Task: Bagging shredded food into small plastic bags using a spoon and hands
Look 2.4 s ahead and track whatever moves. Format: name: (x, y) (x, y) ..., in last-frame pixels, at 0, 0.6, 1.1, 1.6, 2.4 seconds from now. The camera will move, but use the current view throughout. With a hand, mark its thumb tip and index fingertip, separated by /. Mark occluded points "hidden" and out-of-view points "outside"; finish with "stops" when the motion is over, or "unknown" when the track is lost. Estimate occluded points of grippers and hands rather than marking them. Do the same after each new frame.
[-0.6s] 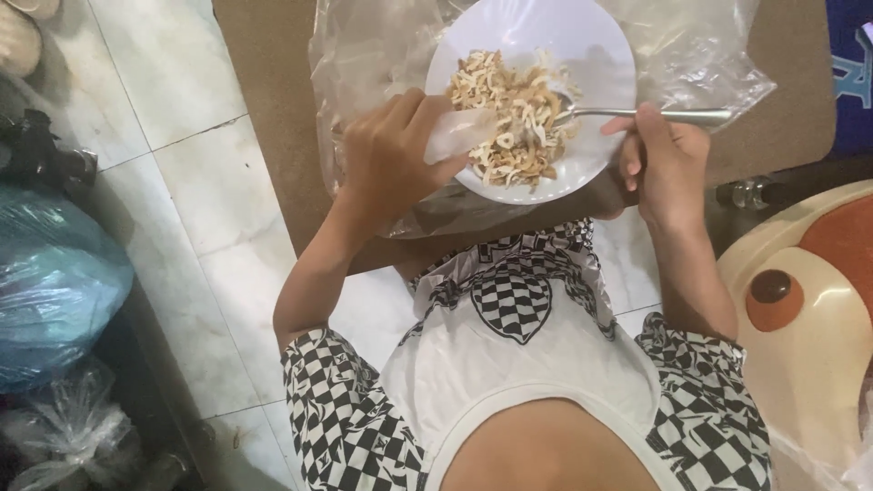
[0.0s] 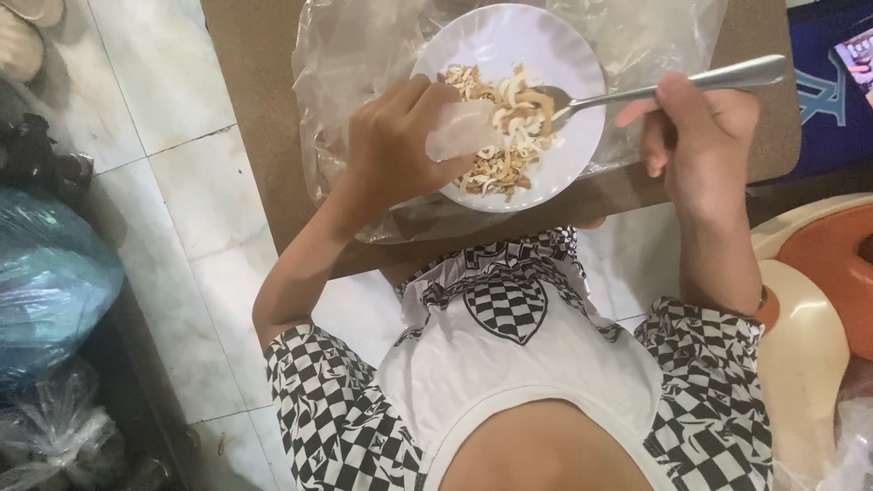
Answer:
metal spoon: (652, 90) (509, 145) (648, 94) (638, 115) (578, 106)
small clear plastic bag: (460, 131) (441, 141) (435, 127) (436, 129) (418, 141)
left hand: (475, 143)/(453, 108) (472, 145)/(458, 122) (453, 142)/(439, 109) (455, 138)/(442, 116) (434, 153)/(433, 118)
right hand: (671, 73)/(623, 115) (511, 136)/(530, 180) (680, 94)/(649, 126) (687, 109)/(643, 155) (580, 97)/(611, 157)

